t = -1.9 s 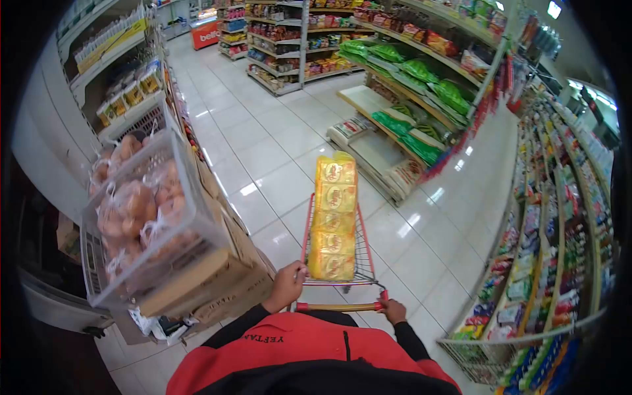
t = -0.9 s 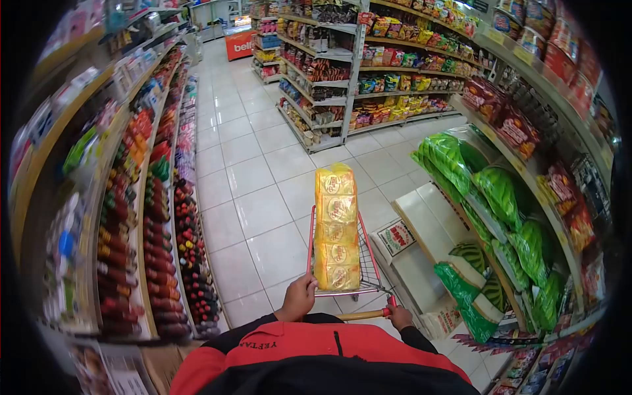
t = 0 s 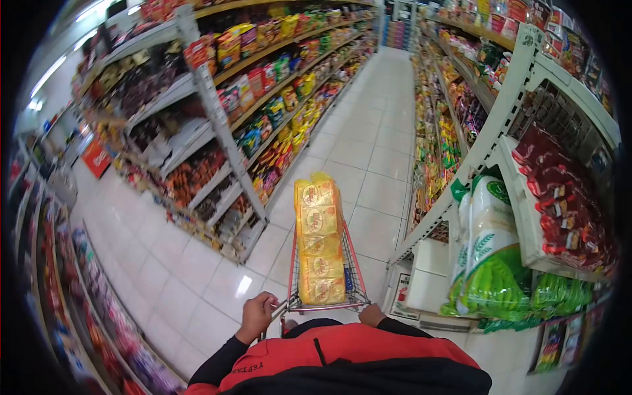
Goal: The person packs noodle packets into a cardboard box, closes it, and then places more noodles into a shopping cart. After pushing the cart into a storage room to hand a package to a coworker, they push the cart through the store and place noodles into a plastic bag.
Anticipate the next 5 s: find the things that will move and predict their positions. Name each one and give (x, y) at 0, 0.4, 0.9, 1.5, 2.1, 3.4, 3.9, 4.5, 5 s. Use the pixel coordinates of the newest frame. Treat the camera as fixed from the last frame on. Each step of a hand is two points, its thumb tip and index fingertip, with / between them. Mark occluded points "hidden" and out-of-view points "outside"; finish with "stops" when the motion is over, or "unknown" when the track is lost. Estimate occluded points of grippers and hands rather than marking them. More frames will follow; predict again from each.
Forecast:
small red-trimmed wire shopping cart: (331, 276) (325, 205) (334, 144) (357, 101) (372, 88) (378, 92) (374, 93) (378, 85) (384, 79)
yellow plastic bag of noodle packets: (320, 240) (320, 240) (320, 240) (320, 240) (320, 240) (320, 240) (320, 240) (392, 85) (395, 77)
left hand: (271, 299)/(275, 301) (270, 187)/(272, 191) (297, 122)/(297, 124) (336, 86)/(336, 87) (353, 72)/(349, 70) (362, 94)/(361, 90) (360, 87)/(356, 92) (353, 82)/(357, 85) (357, 74)/(359, 79)
right hand: (362, 327)/(366, 320) (338, 263)/(341, 260) (343, 187)/(345, 187) (359, 154)/(365, 151) (386, 140)/(391, 144) (400, 137)/(403, 143) (411, 84)/(414, 82) (411, 86)/(414, 90) (410, 80)/(413, 84)

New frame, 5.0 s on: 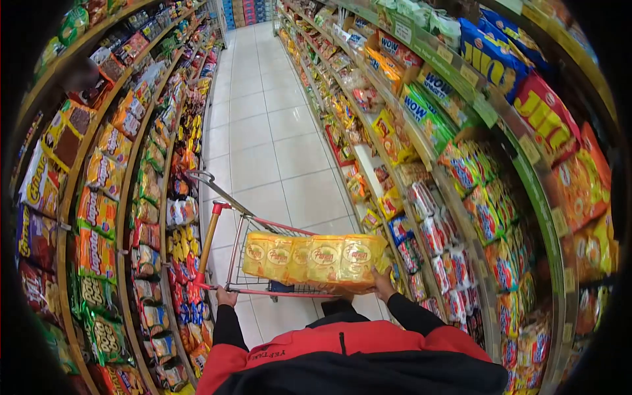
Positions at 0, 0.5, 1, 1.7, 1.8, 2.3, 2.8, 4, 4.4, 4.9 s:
small red-trimmed wire shopping cart: (284, 259) (271, 199) (268, 142) (270, 128) (266, 127) (259, 94) stops
yellow plastic bag of noodle packets: (316, 260) (306, 220) (301, 176) (293, 110) (292, 105) (297, 124) (303, 129) (312, 131) (300, 131) (296, 133)
left hand: (215, 284)/(225, 284) (210, 218)/(219, 220) (221, 148)/(221, 156) (232, 126)/(236, 135) (233, 125)/(236, 135) (248, 75)/(249, 79) (270, 63)/(269, 59) (272, 74)/(270, 71) (262, 65)/(259, 62) (263, 61)/(257, 59)
right hand: (372, 266)/(379, 265) (350, 198)/(362, 196) (335, 138)/(338, 146) (275, 37)/(276, 38) (266, 31)/(267, 30) (273, 47)/(278, 44) (287, 50)/(288, 46) (293, 33)/(293, 32) (301, 44)/(300, 45) (271, 56)/(269, 49)

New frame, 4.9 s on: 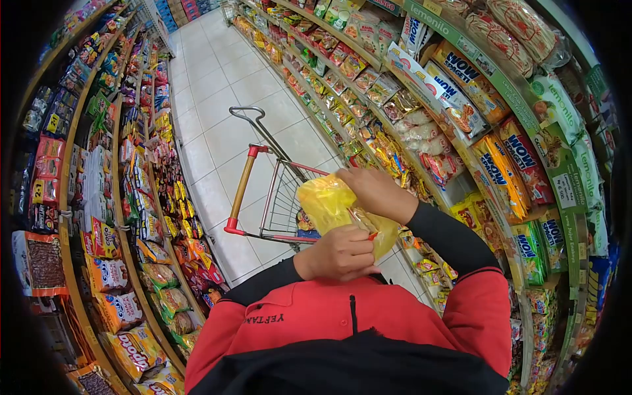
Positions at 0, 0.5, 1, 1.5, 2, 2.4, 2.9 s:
yellow plastic bag of noodle packets: (346, 215) (353, 237) (347, 226) (350, 229) (334, 223) stops
left hand: (374, 262)/(358, 258) (329, 232)/(337, 218) (320, 234)/(327, 220) (341, 232)/(346, 226) (340, 211)/(323, 220) (326, 197)/(313, 203) (312, 193)/(311, 186)
right hand: (351, 195)/(343, 176) (353, 235)/(349, 218) (376, 207)/(377, 200) (361, 219)/(364, 211) (354, 213)/(358, 207) (351, 214)/(354, 212) (363, 199)/(369, 199)

